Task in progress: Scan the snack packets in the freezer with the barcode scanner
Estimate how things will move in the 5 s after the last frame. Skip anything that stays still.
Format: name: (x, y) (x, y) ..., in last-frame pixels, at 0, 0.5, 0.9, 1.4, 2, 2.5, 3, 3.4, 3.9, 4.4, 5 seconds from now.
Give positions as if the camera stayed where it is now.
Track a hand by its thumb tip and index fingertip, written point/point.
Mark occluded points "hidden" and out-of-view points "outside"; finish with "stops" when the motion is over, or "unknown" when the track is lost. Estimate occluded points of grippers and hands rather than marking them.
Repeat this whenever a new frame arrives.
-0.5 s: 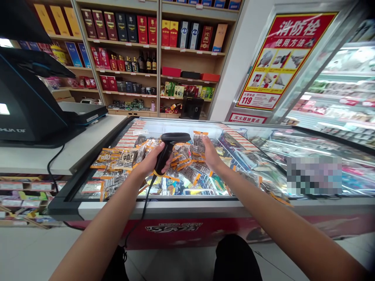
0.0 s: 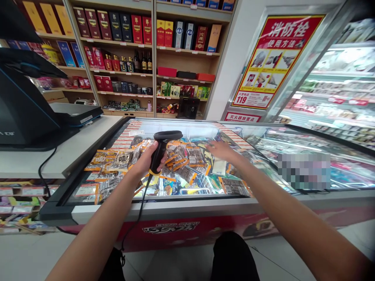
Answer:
black and yellow barcode scanner: (162, 145) (164, 146) (164, 147) stops
orange-edged snack packet: (233, 169) (229, 166) (214, 145) (199, 140) (196, 150) hidden hidden hidden hidden hidden hidden
orange-edged snack packet: (267, 187) (267, 187) (267, 187) (267, 187) (266, 184) (266, 182) (238, 163) (209, 144) (203, 146) (188, 147) hidden
left hand: (159, 141)/(164, 156) (159, 142)/(165, 158) (161, 142)/(164, 162) stops
right hand: (202, 148)/(206, 147) (221, 159)/(221, 149) (212, 138)/(209, 139) (205, 131)/(195, 134) (201, 143)/(202, 149) (263, 189)/(273, 191) unknown

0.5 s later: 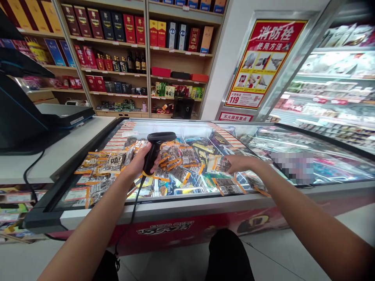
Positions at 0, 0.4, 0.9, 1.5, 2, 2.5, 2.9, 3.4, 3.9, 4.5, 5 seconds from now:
orange-edged snack packet: (221, 164) (206, 144) (191, 139) (189, 149) hidden hidden hidden hidden hidden hidden hidden
orange-edged snack packet: (255, 183) (255, 183) (255, 183) (256, 180) (256, 178) (229, 161) (201, 143) (195, 145) (181, 146) hidden hidden
orange-edged snack packet: (227, 186) (227, 186) (227, 186) (227, 186) (227, 186) (227, 186) (227, 186) (227, 186) (227, 186) (227, 186) (210, 164)
right hand: (214, 157)/(213, 147) (204, 137)/(201, 138) (197, 130)/(187, 134) (194, 142)/(195, 148) (253, 185)/(263, 187) unknown

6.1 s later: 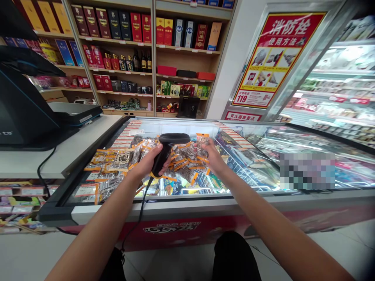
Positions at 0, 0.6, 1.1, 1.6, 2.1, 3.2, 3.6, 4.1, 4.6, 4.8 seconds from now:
black and yellow barcode scanner: (167, 148) (164, 145) (166, 146) (166, 145) (164, 145) (159, 142) (167, 139) (212, 186) (218, 191) (216, 203)
orange-edged snack packet: (203, 145) (214, 142) (240, 147) (247, 155) (218, 144) (208, 151) hidden hidden hidden hidden
left hand: (164, 144)/(170, 156) (162, 141)/(164, 160) (163, 142)/(168, 157) (162, 142)/(167, 157) (161, 141)/(164, 158) (157, 138)/(165, 151) (170, 154)/(170, 139) (198, 198)/(206, 181) (198, 193)/(201, 170) (184, 169)/(163, 135)
right hand: (200, 144)/(200, 141) (213, 138)/(214, 142) (236, 148)/(235, 148) (241, 156)/(249, 155) (219, 134)/(217, 135) (210, 141)/(212, 149) (205, 145)/(202, 145) (212, 170)/(212, 165) (216, 171)/(217, 159) (222, 168)/(233, 141)

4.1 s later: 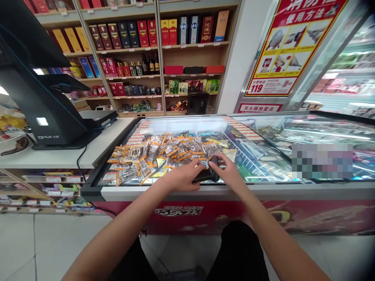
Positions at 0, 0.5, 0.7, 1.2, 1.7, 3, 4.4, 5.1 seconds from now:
black and yellow barcode scanner: (209, 173) (211, 176) (205, 182) (205, 182) (210, 175) (256, 153) (248, 154) (250, 155)
orange-edged snack packet: hidden hidden hidden hidden hidden hidden (127, 153) (133, 145)
left hand: (197, 183)/(205, 170) (195, 178)/(198, 159) (179, 155)/(162, 130) (169, 161)/(158, 136) (156, 167)/(159, 165) (213, 163)/(214, 157) (127, 151)/(123, 148) (135, 144)/(130, 137)
right hand: (211, 160)/(212, 156) (213, 161)/(216, 151) (214, 156)/(225, 132) (199, 157)/(210, 131) (204, 175)/(209, 170) (261, 152)/(256, 156) (245, 154)/(245, 153) (247, 155)/(248, 155)

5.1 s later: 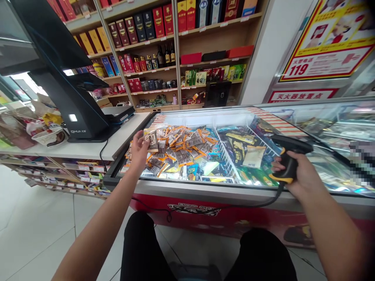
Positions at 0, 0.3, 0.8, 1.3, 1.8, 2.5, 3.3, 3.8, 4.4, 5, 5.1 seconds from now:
black and yellow barcode scanner: (290, 155) (294, 154) (282, 152) (239, 148) (270, 140) (331, 146) (328, 147) (290, 147) (264, 144) (317, 144) (319, 161)
orange-edged snack packet: (149, 140) (178, 136) (204, 129) (201, 128) (208, 130) (266, 149) hidden hidden hidden hidden hidden
orange-edged snack packet: hidden hidden hidden hidden hidden hidden (194, 134) (214, 123) (222, 129) (232, 136) (246, 141)
left hand: (151, 139)/(145, 133) (174, 127)/(185, 129) (201, 127)/(208, 124) (199, 126)/(204, 126) (212, 135)/(214, 128) (271, 161)/(266, 152) (193, 138)/(194, 126) (221, 125)/(212, 118) (224, 136)/(220, 122) (237, 142)/(230, 131) (252, 142)/(242, 138)
right hand: (284, 155)/(287, 155) (285, 156)/(287, 155) (277, 149)/(274, 154) (233, 148)/(233, 156) (272, 139)/(260, 145) (351, 153)/(335, 142) (335, 155)/(320, 147) (293, 145)/(279, 149) (268, 141)/(254, 148) (320, 142)/(303, 146) (327, 149)/(320, 153)

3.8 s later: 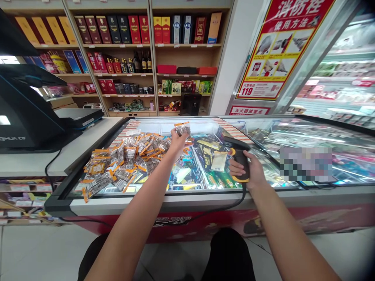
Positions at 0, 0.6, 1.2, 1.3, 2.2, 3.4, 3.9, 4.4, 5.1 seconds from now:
black and yellow barcode scanner: (239, 154) (220, 152) (255, 151) (258, 164) (256, 162) (234, 163) (233, 164) (226, 169) (226, 169)
orange-edged snack packet: (183, 131) (190, 136) (198, 143) (209, 148) hidden hidden hidden hidden hidden
orange-edged snack packet: hidden hidden hidden hidden (173, 150) (191, 141) (190, 145) hidden hidden
left hand: (189, 133)/(181, 126) (192, 143)/(189, 130) (203, 149)/(197, 138) (214, 149)/(207, 145) (176, 155)/(171, 148) (192, 141)/(190, 139) (191, 145)/(186, 135) (193, 154)/(192, 139) (198, 151)/(200, 143)
right hand: (241, 151)/(232, 155) (223, 150)/(214, 155) (257, 149)/(248, 152) (262, 154)/(259, 157) (260, 157)/(253, 157) (236, 159)/(227, 167) (230, 158)/(234, 170) (279, 164)/(281, 163) (296, 174)/(313, 175)

